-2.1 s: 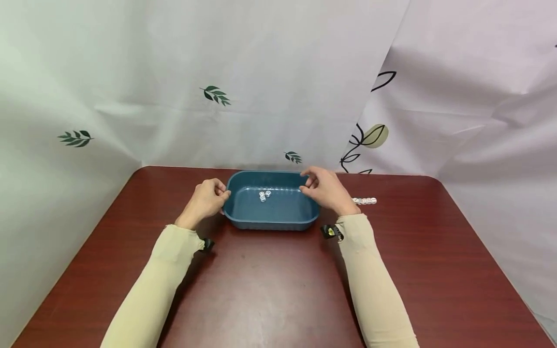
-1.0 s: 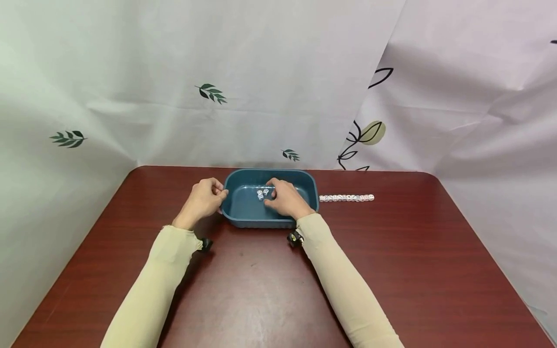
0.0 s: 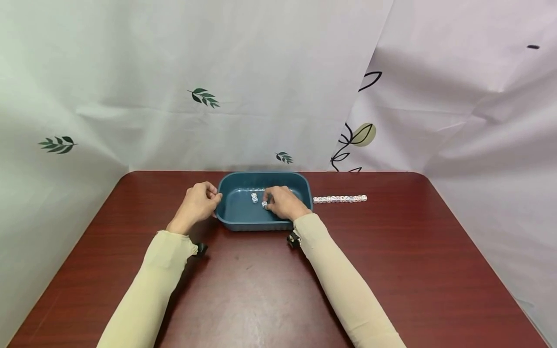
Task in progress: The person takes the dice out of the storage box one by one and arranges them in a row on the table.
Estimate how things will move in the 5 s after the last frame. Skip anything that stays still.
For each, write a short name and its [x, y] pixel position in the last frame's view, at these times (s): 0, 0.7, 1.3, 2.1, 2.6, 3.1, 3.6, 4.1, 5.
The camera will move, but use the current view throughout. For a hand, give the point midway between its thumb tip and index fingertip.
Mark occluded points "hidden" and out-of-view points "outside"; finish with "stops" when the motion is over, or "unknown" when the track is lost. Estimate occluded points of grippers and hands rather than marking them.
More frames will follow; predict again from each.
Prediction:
small white die: [265, 204] [268, 203] [278, 198] [288, 194] [296, 192] [308, 187] [321, 184] [331, 183] [347, 183]
right hand: [259, 206] [264, 206] [273, 202] [285, 199] [294, 195] [306, 192] [321, 189] [330, 188] [346, 187]

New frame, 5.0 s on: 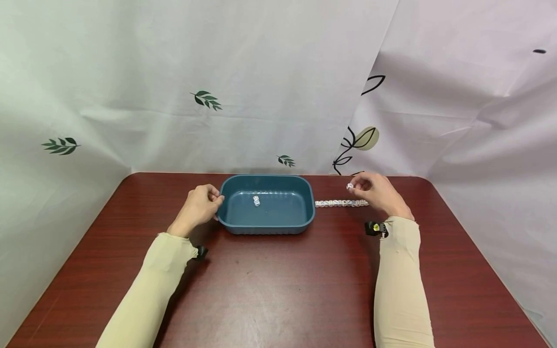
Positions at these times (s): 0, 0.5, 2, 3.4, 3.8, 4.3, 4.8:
small white die: [350, 187] [358, 189] [371, 201] hidden hidden [370, 201] [370, 201]
right hand: [349, 191] [357, 193] [372, 204] [339, 186] [321, 184] [294, 185] [273, 192]

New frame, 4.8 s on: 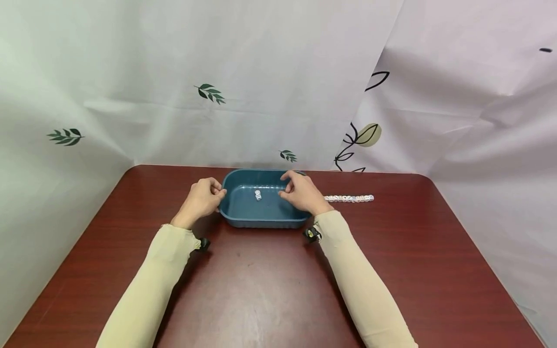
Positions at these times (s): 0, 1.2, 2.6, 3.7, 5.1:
small white die: [259, 196] [258, 204] [270, 200] [292, 195] [323, 185]
right hand: [275, 187] [252, 205] [266, 203] [287, 199] [322, 189]

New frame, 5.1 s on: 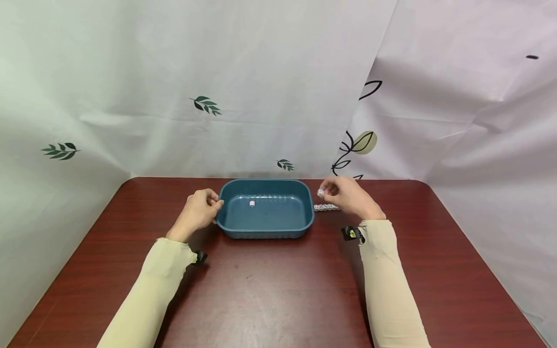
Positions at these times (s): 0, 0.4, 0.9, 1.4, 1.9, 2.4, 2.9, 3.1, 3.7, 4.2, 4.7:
small white die: [320, 192] [332, 192] [347, 192] [361, 195] [373, 196] [378, 202] [374, 205] stops
right hand: [320, 196] [330, 196] [346, 196] [359, 198] [372, 199] [377, 204] [374, 206] [374, 207] [375, 205] [351, 191] [315, 187]

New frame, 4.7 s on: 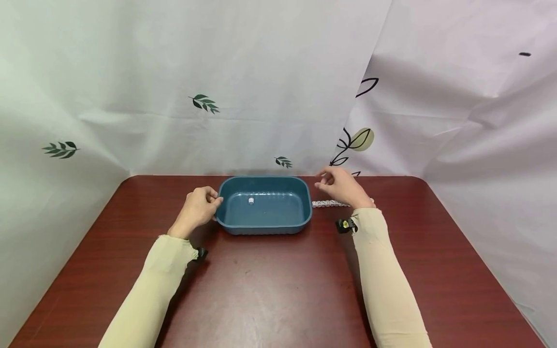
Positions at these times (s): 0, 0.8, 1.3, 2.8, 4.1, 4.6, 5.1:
small white die: [251, 200] [251, 200] [251, 200] [251, 200] [252, 201] [254, 198] [261, 195]
right hand: [313, 184] [271, 186] [253, 193] [252, 205] [246, 203] [249, 201] [257, 199]

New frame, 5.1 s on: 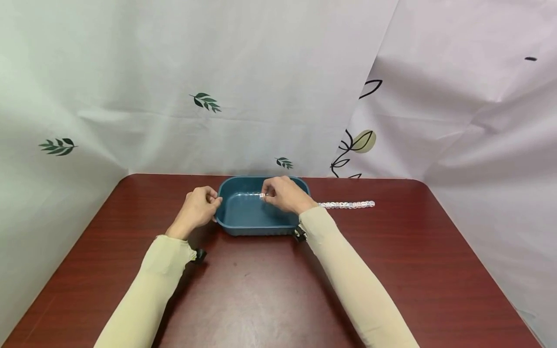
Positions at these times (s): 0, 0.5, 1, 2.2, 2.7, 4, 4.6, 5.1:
small white die: [262, 196] [273, 196] [280, 197] [308, 190] [324, 186] [357, 187] [370, 193] [379, 199]
right hand: [258, 200] [268, 201] [276, 202] [305, 194] [322, 190] [357, 191] [371, 197] [379, 202]

